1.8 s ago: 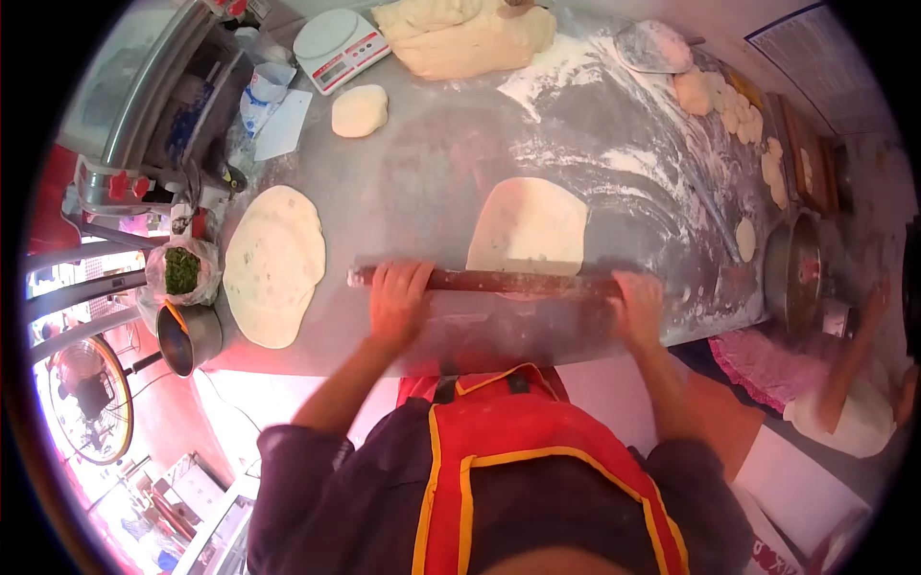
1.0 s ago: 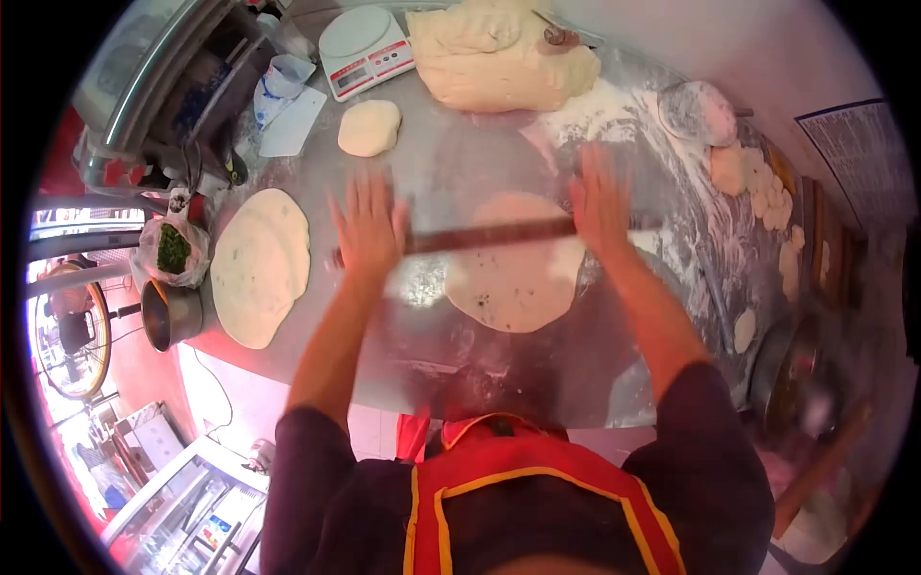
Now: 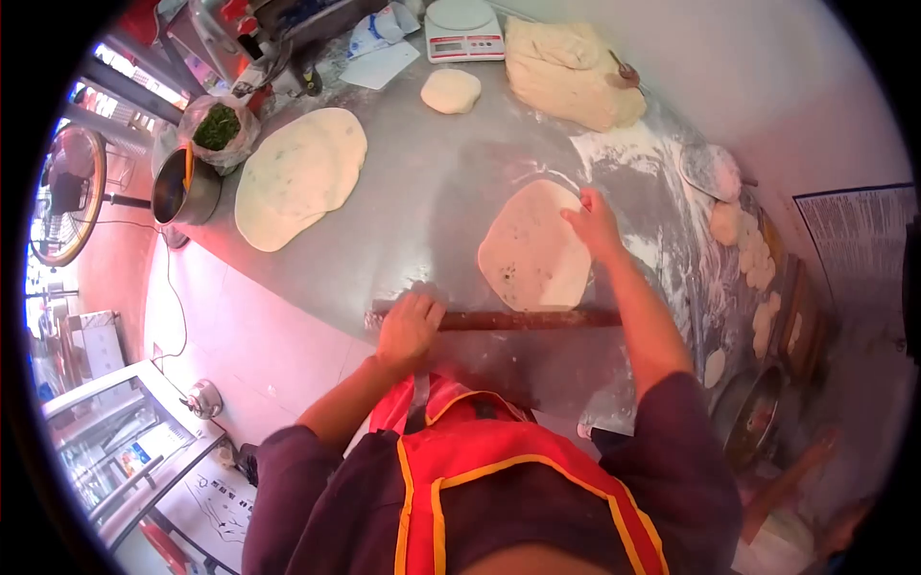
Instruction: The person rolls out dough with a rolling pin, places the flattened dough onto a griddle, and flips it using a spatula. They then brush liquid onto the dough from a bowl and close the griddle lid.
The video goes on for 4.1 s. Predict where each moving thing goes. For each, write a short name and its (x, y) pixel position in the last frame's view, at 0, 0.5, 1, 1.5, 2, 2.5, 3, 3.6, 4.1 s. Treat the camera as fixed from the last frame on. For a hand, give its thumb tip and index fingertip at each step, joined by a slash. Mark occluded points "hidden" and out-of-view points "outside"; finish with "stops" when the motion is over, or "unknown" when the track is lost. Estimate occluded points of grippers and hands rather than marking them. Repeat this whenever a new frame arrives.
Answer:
long wooden rolling pin: (515, 319) (473, 343) (502, 295) (530, 249) (500, 323) (443, 291) (464, 307) (442, 251) (446, 345)
herb-speckled dough sheet: (537, 247) (428, 244) (521, 275) (543, 252) (534, 267) (522, 257) (531, 278) (549, 272) (549, 272)
left hand: (434, 325)/(439, 309) (423, 355)/(425, 342) (431, 288)/(435, 259) (478, 216)/(477, 178) (424, 301)/(426, 262) (357, 370)/(345, 355) (378, 380)/(372, 360) (344, 334)/(333, 320) (364, 302)/(377, 279)
right hand: (568, 220)/(583, 199) (422, 210)/(427, 199) (578, 333)/(597, 310) (602, 274)/(620, 253) (571, 352)/(589, 329) (474, 247)/(481, 212) (516, 269)/(525, 239) (412, 198)/(425, 160) (518, 394)/(532, 386)

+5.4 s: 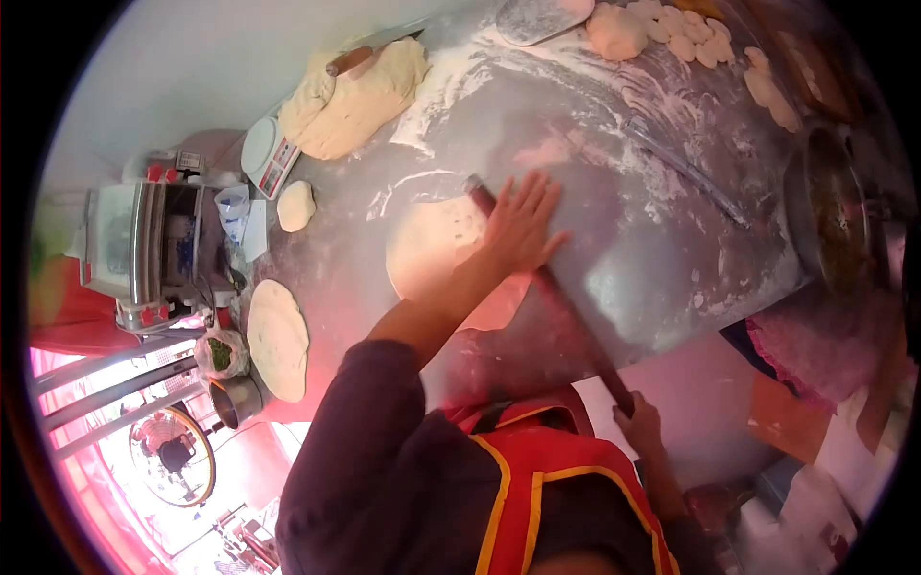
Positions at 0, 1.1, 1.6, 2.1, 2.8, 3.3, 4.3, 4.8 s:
long wooden rolling pin: (554, 292) (447, 353) (421, 246) (504, 212) (473, 177) (473, 177) (503, 164) (534, 182)
herb-speckled dough sheet: (455, 262) (449, 272) (448, 258) (447, 262) (451, 256) (277, 337) stops
plain dough piece: (295, 206) (295, 206) (295, 206) (295, 206) (295, 206) (296, 206) (427, 151) (458, 315)
left hand: (558, 232)/(552, 185) (385, 357)/(378, 334) (351, 243)/(327, 222) (403, 314)/(383, 305) (428, 301)/(427, 292) (244, 351)/(232, 342) (428, 161)/(408, 137) (485, 314)/(463, 285)
right hand: (613, 408)/(626, 402) (566, 349)/(572, 332) (506, 173)/(499, 136) (600, 262)/(609, 240) (460, 224)/(470, 216) (292, 235)/(299, 214) (529, 197)/(532, 162) (593, 228)/(596, 207)

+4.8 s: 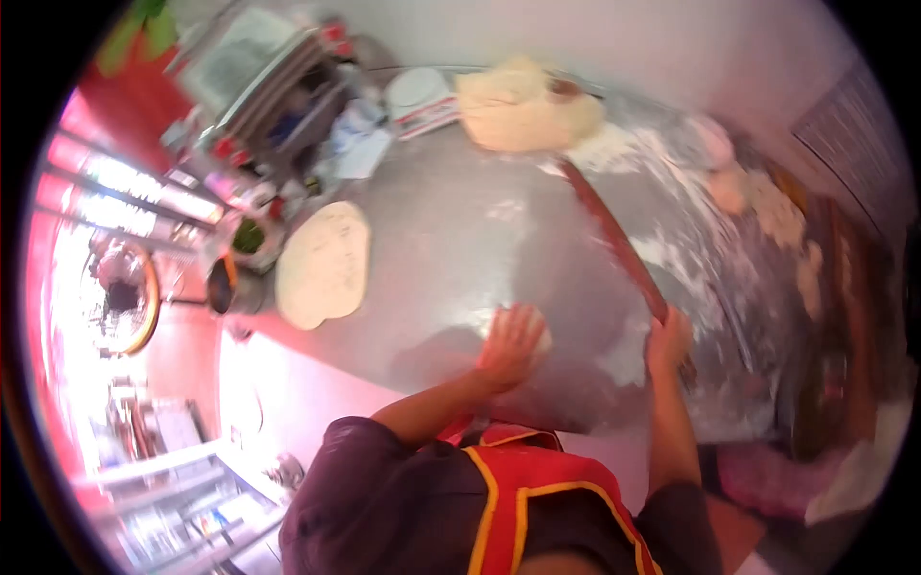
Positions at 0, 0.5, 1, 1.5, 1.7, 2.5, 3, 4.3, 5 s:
long wooden rolling pin: (633, 266) (626, 265) (519, 351) (547, 285) (521, 343) (513, 338) (539, 283) (505, 367) (505, 340)
plain dough piece: (520, 335) (536, 320) (525, 328) (539, 290) (529, 309) (531, 318) (548, 280) (575, 250) (518, 313)
left hand: (547, 345)/(545, 313) (555, 338)/(551, 300) (449, 322)/(444, 292) (495, 239)/(484, 205) (446, 331)/(452, 306) (460, 318)/(455, 285) (494, 247)/(487, 212) (427, 370)/(429, 355) (437, 335)/(436, 312)
right hand: (658, 321)/(667, 307) (649, 330)/(663, 316) (585, 366)/(600, 340) (611, 283)/(632, 257) (567, 342)/(588, 318) (594, 364)/(610, 341) (611, 301)/(633, 277) (580, 243)/(589, 230) (573, 370)/(587, 346)

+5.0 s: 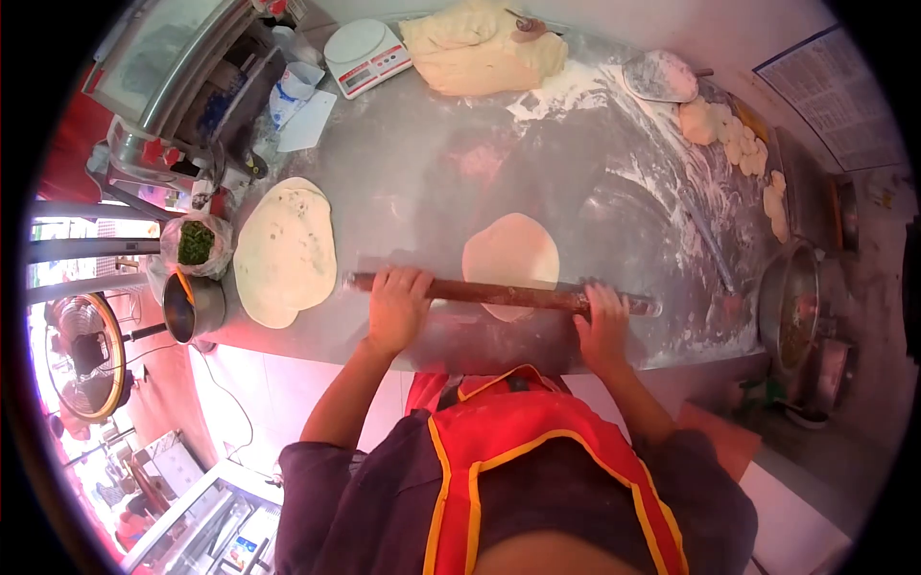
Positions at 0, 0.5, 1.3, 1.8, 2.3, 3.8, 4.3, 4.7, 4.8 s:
long wooden rolling pin: (504, 295) (529, 184) (506, 302) (488, 332) (496, 261) (501, 311) (478, 352) (491, 317) (490, 302)
plain dough piece: (511, 264) (519, 219) (514, 244) (459, 255) (525, 275) (528, 266) (468, 282) (523, 263) (528, 267)
left hand: (431, 304)/(427, 279) (479, 127)/(463, 94) (424, 313)/(424, 287) (422, 351)/(421, 329) (452, 241)/(437, 203) (436, 319)/(436, 291) (431, 364)/(431, 354) (432, 327)/(429, 307) (440, 311)/(433, 285)
right hand: (577, 314)/(587, 288) (609, 165)/(626, 146) (549, 260)/(570, 232) (443, 223)/(454, 212) (597, 247)/(610, 222) (576, 290)/(595, 262) (424, 248)/(426, 242) (580, 292)/(592, 277) (591, 312)/(603, 293)

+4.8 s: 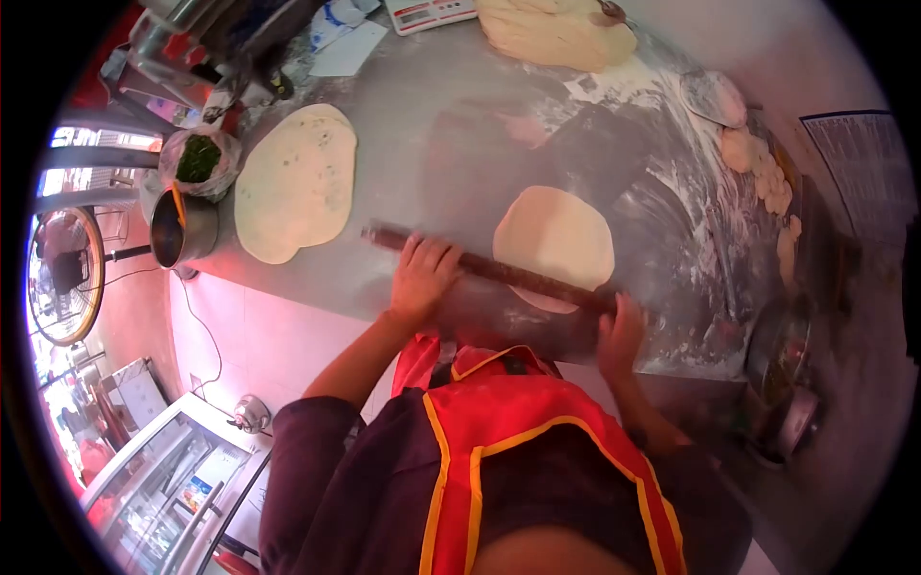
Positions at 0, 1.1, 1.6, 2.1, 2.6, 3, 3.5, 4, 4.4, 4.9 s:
long wooden rolling pin: (511, 275) (511, 295) (453, 227) (510, 304) (560, 283) (622, 269) (651, 213) stops
plain dough piece: (553, 247) (562, 232) (559, 227) (562, 233) (567, 235) (582, 237) (575, 237) (483, 194) (277, 184) (278, 182)
left hand: (457, 274)/(457, 245) (428, 296)/(431, 271) (378, 307)/(373, 277) (417, 358)/(413, 341) (590, 259)/(603, 221) (619, 196)/(618, 167) (555, 208)/(539, 194) (445, 200)/(433, 191) (251, 239)/(241, 223) (250, 197)/(252, 195)
right hand: (606, 306)/(622, 290) (598, 326)/(610, 296) (472, 145)/(476, 110) (572, 278)/(581, 247) (562, 394)/(571, 392) (616, 369)/(627, 367) (621, 240)/(646, 221) (556, 177)/(558, 170) (352, 200)/(339, 192) (313, 176)/(306, 162)

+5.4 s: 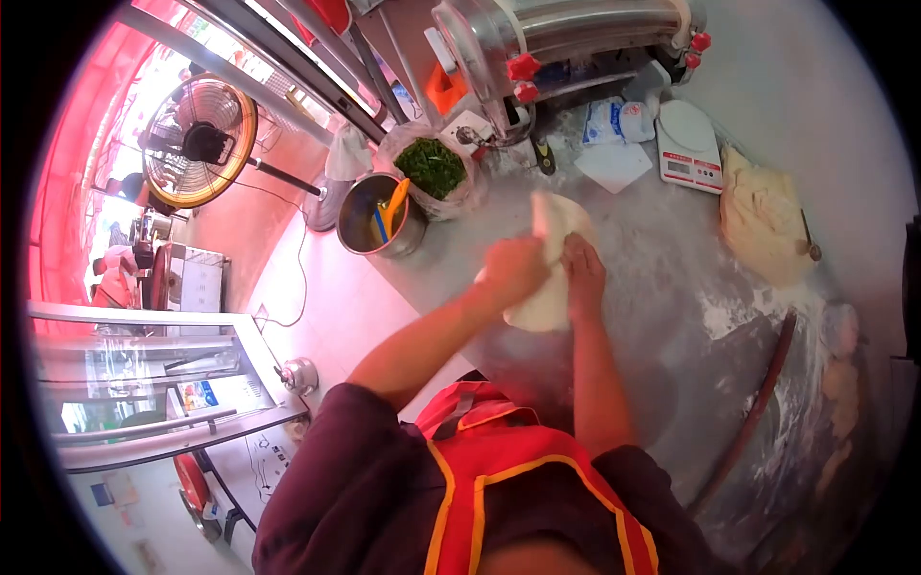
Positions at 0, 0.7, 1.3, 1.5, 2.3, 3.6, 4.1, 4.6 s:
stack of flat dough sheets: (547, 266) (588, 299) (183, 354) (159, 337) (142, 272) (138, 223) (139, 259) (155, 292)
metal oil pot with orange brush: (380, 216) (380, 216) (290, 262) (239, 295) (167, 314) (163, 250) (161, 250) (150, 255)
left hand: (545, 275)/(531, 262) (356, 256)/(361, 268) (264, 287)/(273, 293) (224, 316)/(231, 320) (165, 329)/(169, 332) (162, 258)/(165, 258) (161, 259)/(163, 258) (150, 269)/(152, 270)
right hand: (573, 253)/(569, 244) (560, 275)/(562, 267) (182, 329)/(175, 325) (155, 323)/(150, 320) (134, 273)/(132, 271) (135, 228)/(134, 227) (133, 264)/(132, 265) (151, 290)/(149, 294)

